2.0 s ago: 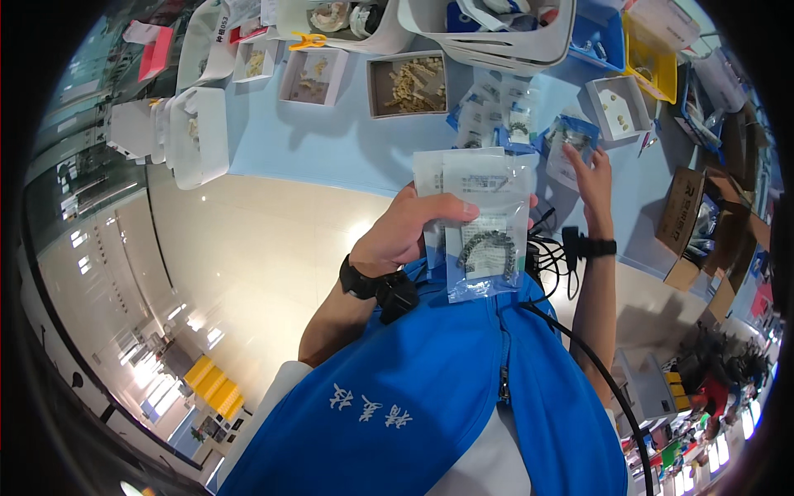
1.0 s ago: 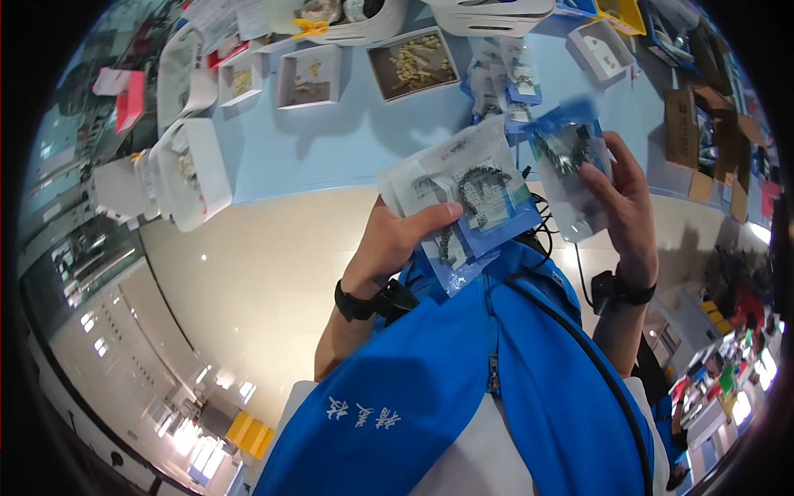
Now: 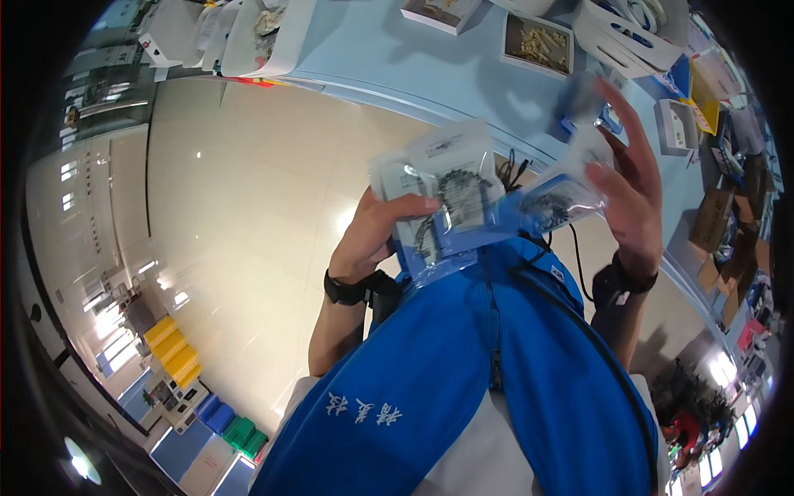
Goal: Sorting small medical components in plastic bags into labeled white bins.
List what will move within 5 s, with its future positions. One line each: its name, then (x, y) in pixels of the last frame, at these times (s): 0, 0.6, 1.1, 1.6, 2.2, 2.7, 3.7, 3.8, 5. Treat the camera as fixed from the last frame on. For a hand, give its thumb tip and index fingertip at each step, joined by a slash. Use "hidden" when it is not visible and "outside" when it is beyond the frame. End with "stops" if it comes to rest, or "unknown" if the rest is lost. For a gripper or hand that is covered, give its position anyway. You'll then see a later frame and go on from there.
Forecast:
bunch of clear-and-blue plastic bags: (440, 202) (271, 228) (236, 201) (180, 143) (183, 94) (184, 82) (153, 78) (153, 78) (153, 135)
clear-and-blue bags with dental frames: (564, 186) (278, 195) (245, 177) hidden hidden hidden hidden hidden hidden
left hand: (434, 201)/(435, 171) (268, 229)/(275, 206) (240, 217)/(247, 198) (185, 142)/(195, 137) (182, 88)/(191, 82) (184, 74)/(194, 71) (150, 75)/(165, 63) (150, 75)/(165, 64) (147, 145)/(167, 130)
right hand: (596, 167)/(600, 86) (278, 153)/(270, 137) (230, 149)/(226, 151) (177, 117)/(176, 123) (196, 76)/(203, 76) (205, 64)/(214, 72) (191, 56)/(193, 58) (191, 56)/(193, 58) (193, 99)/(196, 95)

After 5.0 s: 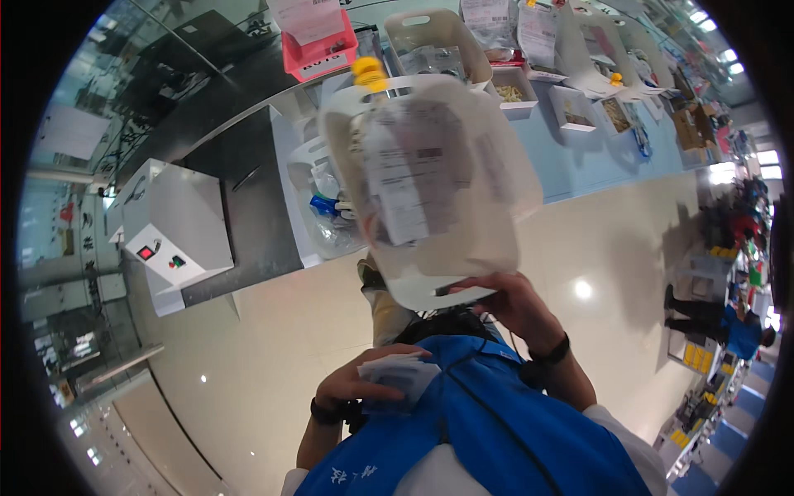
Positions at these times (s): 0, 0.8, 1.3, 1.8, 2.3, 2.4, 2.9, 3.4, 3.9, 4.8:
bunch of clear-and-blue plastic bags: (397, 381) (465, 279) (438, 258) (433, 266) (460, 297) (465, 300) (464, 225) (431, 119) (371, 292) (329, 285)
white bin with paperwork and yellow clip (396): (428, 186) (539, 163) (474, 157) (480, 153) (480, 153) (480, 153) (463, 105) (436, 39) (428, 40) (428, 40)
white bin with bags and dental casts (053): (434, 50) (434, 50) (434, 50) (434, 50) (444, 31) (446, 20) (564, 51) (611, 111) (465, 150) (323, 191)
white bin with two dental casts (383): (471, 166) (471, 166) (471, 166) (471, 166) (471, 166) (471, 166) (462, 123) (430, 54) (434, 71) (434, 71)
left hand: (402, 400)/(425, 355) (472, 270)/(472, 254) (445, 247)/(443, 228) (434, 263)/(437, 243) (459, 294)/(468, 280) (455, 289)/(476, 276) (446, 216)/(455, 198) (418, 111)/(427, 95) (348, 284)/(365, 254) (321, 268)/(320, 257)
right hand: (488, 279)/(468, 277) (584, 247)/(566, 240) (535, 225)/(531, 236) (495, 65)/(490, 80) (498, 55)/(490, 62) (505, 49)/(498, 58) (615, 103)/(609, 107) (644, 170)/(637, 179) (541, 182)/(529, 182) (375, 203)/(377, 216)

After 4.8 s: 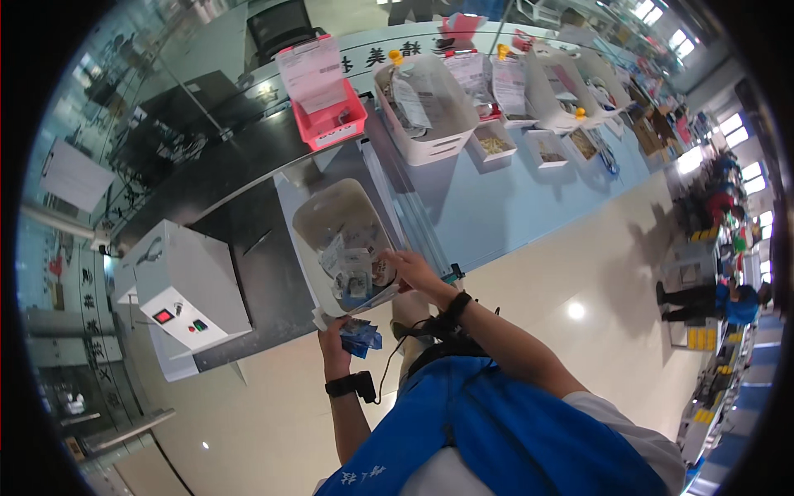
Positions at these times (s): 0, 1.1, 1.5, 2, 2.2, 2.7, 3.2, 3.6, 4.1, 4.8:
bunch of clear-and-blue plastic bags: (356, 335) (360, 365) (472, 328) (485, 305) (475, 317) (468, 332) (463, 401) (461, 393) (445, 401) (529, 357)
white bin with bags and dental casts (053): (347, 248) (321, 253) (473, 203) (467, 210) (467, 217) (486, 204) stops
white bin with blue dental articulator (392): (351, 258) (324, 265) (474, 214) (483, 209) (481, 218) hidden hidden hidden hidden hidden
single clear-and-blue bag with dental frame: hidden hidden hidden hidden hidden (439, 361) (439, 361) (439, 361) (428, 359) (560, 291)
left hand: (349, 320)/(345, 310) (347, 336)/(328, 319) (470, 292)/(444, 270) (473, 275)/(457, 269) (469, 304)/(449, 289) (459, 320)/(433, 307) (451, 394)/(451, 389) (457, 391)/(449, 385) (444, 396)/(431, 389) (534, 349)/(518, 332)
right hand: (398, 256)/(398, 268) (392, 293)/(388, 276) (515, 279)/(502, 270) (515, 255)/(511, 241) (522, 259)/(511, 250) (552, 243)/(537, 249) (500, 322)/(499, 325) (457, 353)/(456, 345) (434, 347)/(432, 342) (555, 297)/(541, 296)

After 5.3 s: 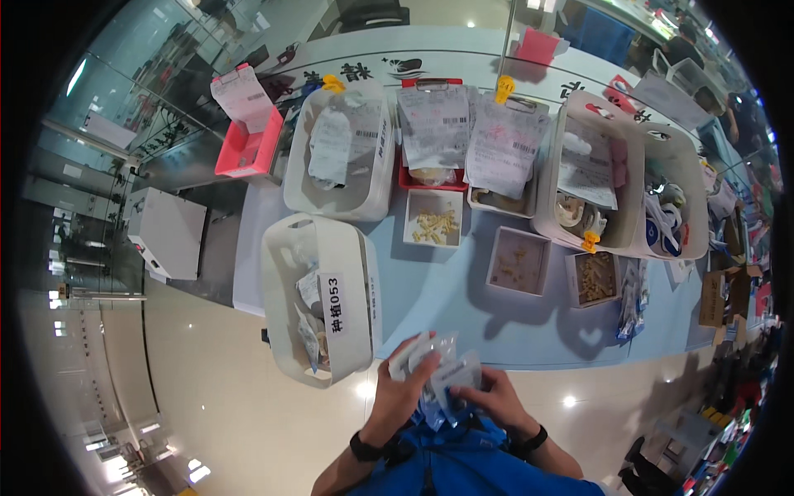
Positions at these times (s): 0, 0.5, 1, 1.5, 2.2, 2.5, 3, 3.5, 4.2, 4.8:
bunch of clear-and-blue plastic bags: (424, 372) (427, 352) (436, 365) (469, 414) (479, 402) (480, 399) (476, 391) (481, 387) (662, 341) (697, 289)
single clear-and-blue bag with dental frame: (459, 386) (471, 344) (480, 351) (500, 369) (534, 391) (515, 399) (516, 387) (505, 381) hidden hidden
left hand: (436, 358)/(432, 337) (442, 350)/(441, 317) (439, 369)/(433, 337) (456, 426)/(458, 388) (494, 397)/(483, 359) (492, 387)/(478, 361) (476, 381)/(461, 348) (482, 393)/(479, 361) (611, 334)/(597, 325) (636, 302)/(612, 300)
right hand: (457, 394)/(453, 377) (482, 346)/(479, 332) (489, 346)/(483, 330) (499, 367)/(490, 356) (538, 374)/(523, 354) (518, 380)/(504, 364) (520, 367)/(506, 353) (510, 374)/(502, 358) (667, 337)/(665, 330) (682, 291)/(687, 283)

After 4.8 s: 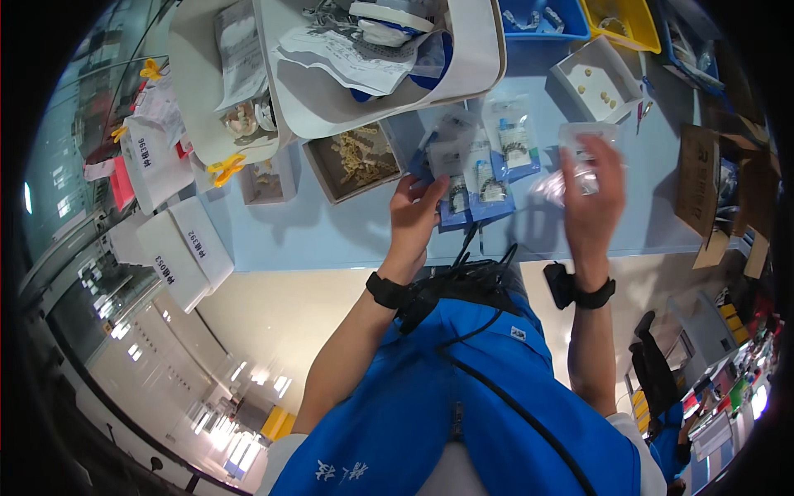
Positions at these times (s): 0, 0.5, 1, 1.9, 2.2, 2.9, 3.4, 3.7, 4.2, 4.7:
bunch of clear-and-blue plastic bags: (581, 161) (601, 176) stops
single clear-and-blue bag with dental frame: (452, 192) (452, 192) (452, 192) (452, 192) (457, 203) (434, 273) (451, 243) (533, 212) (543, 212) (543, 212)
single clear-and-blue bag with dental frame: (444, 143) (444, 143) (444, 143) (444, 143) (448, 146) (407, 245) (411, 221) (418, 217) (437, 210) (437, 210)
left hand: (451, 180)/(433, 174) (452, 188)/(433, 179) (445, 215)/(426, 199) (456, 175)/(424, 130) (452, 177)/(427, 142) (410, 262)/(407, 254) (420, 220)/(415, 207) (427, 217)/(421, 204) (413, 249)/(406, 226) (223, 201)/(238, 194)
right hand: (562, 157)/(583, 139) (610, 245)/(632, 238) (566, 252)/(613, 217) (523, 210)/(535, 191) (492, 197)/(518, 179) (479, 205)/(486, 201) (472, 255)/(478, 245) (550, 236)/(554, 232) (576, 230)/(582, 220) (462, 253)/(465, 244)

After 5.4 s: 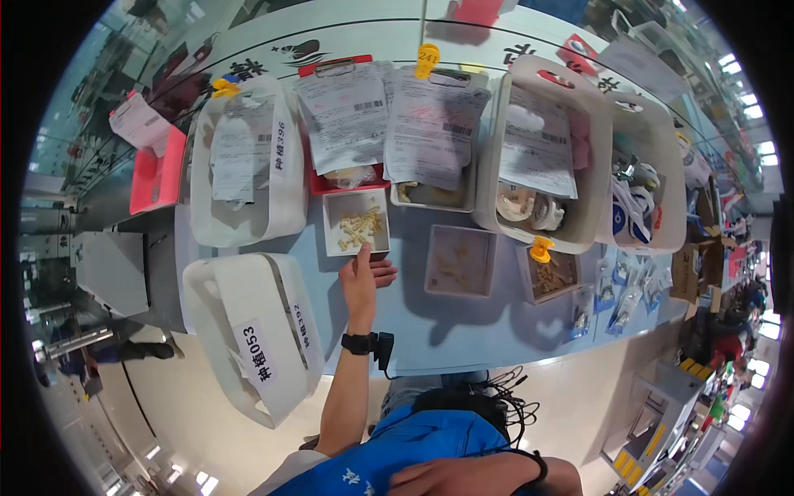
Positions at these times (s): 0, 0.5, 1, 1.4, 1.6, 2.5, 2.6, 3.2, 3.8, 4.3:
white bin with paperwork, casts and yellow clip (358): (542, 155) (542, 155) (551, 152) (560, 157) (558, 145) (505, 191) (519, 178) (559, 154) (604, 157) (563, 192)
white bin with paperwork (042): hidden hidden hidden hidden (534, 168) (534, 168) (534, 168) (507, 157) (532, 162) (508, 189)
left hand: (367, 245)/(384, 258) (372, 247)/(388, 257) (507, 208)/(481, 200) (495, 191)/(486, 186) (479, 196)/(465, 190) (405, 291)/(390, 272) (430, 262)/(413, 248) (485, 195)/(472, 186) (478, 209)/(459, 203) (390, 291)/(379, 292)
right hand: outside outside outside outside outside (682, 457)/(671, 460) (678, 385)/(663, 398) (596, 228)/(573, 218) (601, 275)/(624, 228) (557, 329)/(583, 264)

